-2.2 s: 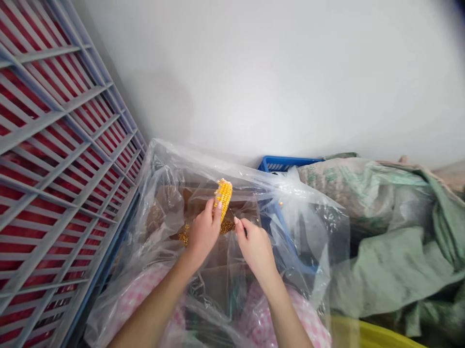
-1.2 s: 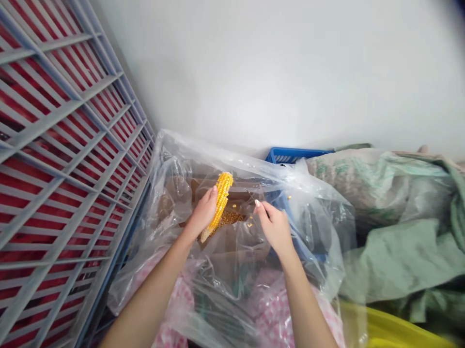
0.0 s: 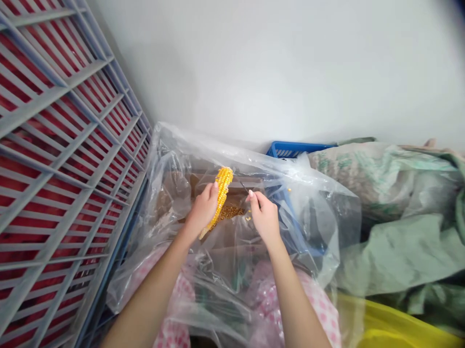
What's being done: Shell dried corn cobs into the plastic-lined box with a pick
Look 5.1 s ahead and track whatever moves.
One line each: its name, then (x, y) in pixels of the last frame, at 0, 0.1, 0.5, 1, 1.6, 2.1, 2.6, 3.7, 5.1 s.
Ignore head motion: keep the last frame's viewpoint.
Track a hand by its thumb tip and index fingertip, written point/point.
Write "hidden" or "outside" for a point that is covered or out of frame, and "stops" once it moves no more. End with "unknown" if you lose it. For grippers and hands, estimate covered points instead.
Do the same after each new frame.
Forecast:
dried yellow corn cob: (219, 198) (223, 194) (234, 198) (230, 206) (229, 204) (229, 203) (227, 202) (226, 193) (226, 202)
metal pick with green handle: (246, 191) (245, 191) (246, 199) (263, 192) (256, 190) (243, 199) (240, 201) hidden hidden
left hand: (217, 184)/(222, 191) (220, 186)/(223, 192) (235, 201)/(232, 204) (225, 188)/(238, 198) (224, 184)/(240, 194) (223, 182)/(234, 192) (224, 180)/(232, 191) (238, 184)/(231, 184) (235, 186)/(222, 188)
right hand: (251, 193)/(246, 203) (249, 192)/(244, 204) (249, 200)/(247, 209) (262, 195)/(256, 205) (250, 194)/(251, 204) (250, 198)/(242, 202) (248, 198)/(242, 202) (239, 202)/(228, 206) (239, 197)/(227, 212)

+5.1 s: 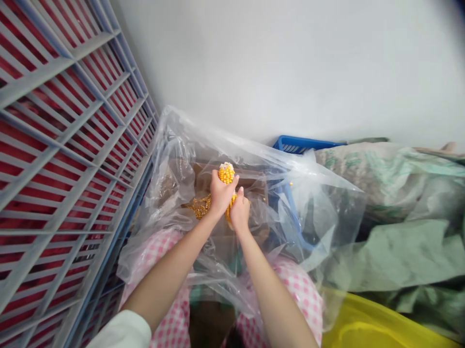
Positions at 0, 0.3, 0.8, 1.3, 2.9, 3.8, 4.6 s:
left hand: (238, 176)/(225, 178) (235, 178)/(222, 177) (241, 171)/(236, 175) (235, 171)/(229, 174) unknown
right hand: (241, 188)/(228, 201) (239, 187)/(226, 201) (240, 190)/(230, 195) (247, 182)/(233, 197) (244, 180)/(229, 190) (236, 184)/(226, 193) (239, 181)/(228, 190)

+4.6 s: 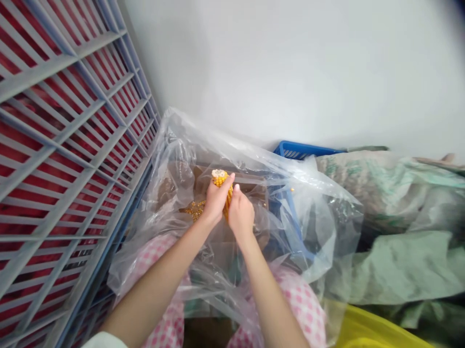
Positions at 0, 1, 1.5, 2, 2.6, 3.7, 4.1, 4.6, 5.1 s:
dried yellow corn cob: (226, 193) (226, 192) (221, 193) (223, 204) (218, 197) (215, 196) (220, 198) (218, 190) (221, 194)
left hand: (235, 176)/(229, 180) (234, 180)/(226, 183) (221, 169)/(217, 174) (225, 176)/(221, 179) (223, 174)/(219, 178) (219, 170)/(215, 174) (227, 176)/(221, 180) (220, 172)/(212, 179) (226, 175)/(217, 178)
right hand: (242, 186)/(229, 195) (239, 186)/(227, 201) (246, 185)/(232, 197) (236, 186)/(228, 209) (228, 193)/(218, 211) (246, 184)/(228, 199) (232, 191)/(224, 210) (228, 191)/(222, 202) (235, 187)/(223, 204)

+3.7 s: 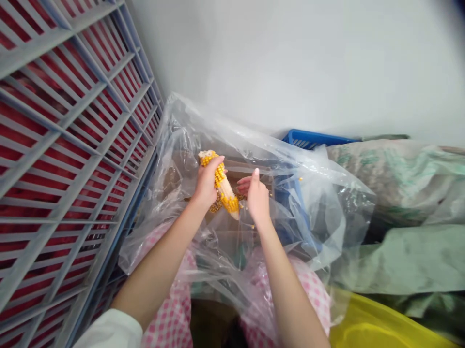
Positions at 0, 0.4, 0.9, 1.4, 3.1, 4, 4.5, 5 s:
dried yellow corn cob: (222, 185) (226, 187) (224, 179) (227, 183) (245, 189) stops
left hand: (225, 157)/(221, 162) (234, 164)/(228, 168) (227, 160)/(218, 167) (232, 163)/(223, 166) (246, 173)/(247, 178) (251, 178)/(251, 179) (247, 174)/(250, 177) (246, 172)/(248, 176)
right hand: (254, 172)/(235, 188) (238, 180)/(230, 198) (235, 180)/(228, 191) (242, 175)/(229, 193) (261, 169)/(245, 187) (267, 169)/(242, 185) (266, 167)/(245, 182) (266, 167)/(241, 182)

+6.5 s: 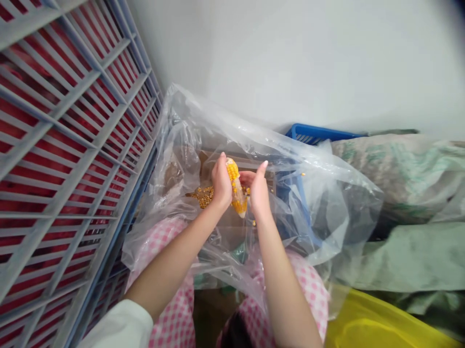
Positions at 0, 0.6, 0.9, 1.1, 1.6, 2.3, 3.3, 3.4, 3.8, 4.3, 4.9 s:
dried yellow corn cob: (236, 187) (234, 190) (224, 178) (252, 167) (250, 178) (263, 177) (228, 185) (230, 188) (234, 185) (242, 182) (233, 184)
metal pick with green handle: hidden hidden hidden (221, 178) (234, 177) (254, 176) hidden hidden hidden hidden hidden
left hand: (225, 156)/(229, 169) (213, 153)/(222, 162) (192, 140)/(210, 148) (196, 141)/(216, 146) (232, 154)/(227, 152) (241, 162)/(245, 160) unknown
right hand: (261, 164)/(236, 181) (274, 161)/(246, 174) (232, 184)/(228, 189) (258, 173)/(246, 180) (245, 184)/(240, 187) (254, 184)/(254, 186) (229, 198)/(230, 206) (231, 197)/(230, 207) (235, 195)/(241, 197) (242, 193)/(242, 190) (239, 195)/(237, 191)

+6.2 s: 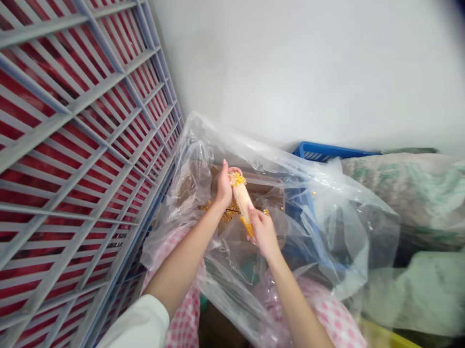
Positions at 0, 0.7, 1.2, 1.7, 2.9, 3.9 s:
dried yellow corn cob: (243, 202) (245, 201) (243, 204) (265, 200) (272, 198) (250, 199)
metal pick with green handle: hidden hidden hidden (250, 212) (255, 210) (264, 214)
left hand: (224, 161)/(240, 174) (226, 162)/(239, 173) (224, 158)/(238, 175) (214, 151)/(243, 153) (211, 151)/(244, 152) (226, 160)/(247, 167)
right hand: (250, 205)/(243, 219) (251, 204)/(247, 216) (248, 206)/(245, 221) (270, 199)/(255, 212) (280, 195)/(259, 210) (245, 209)/(249, 206)

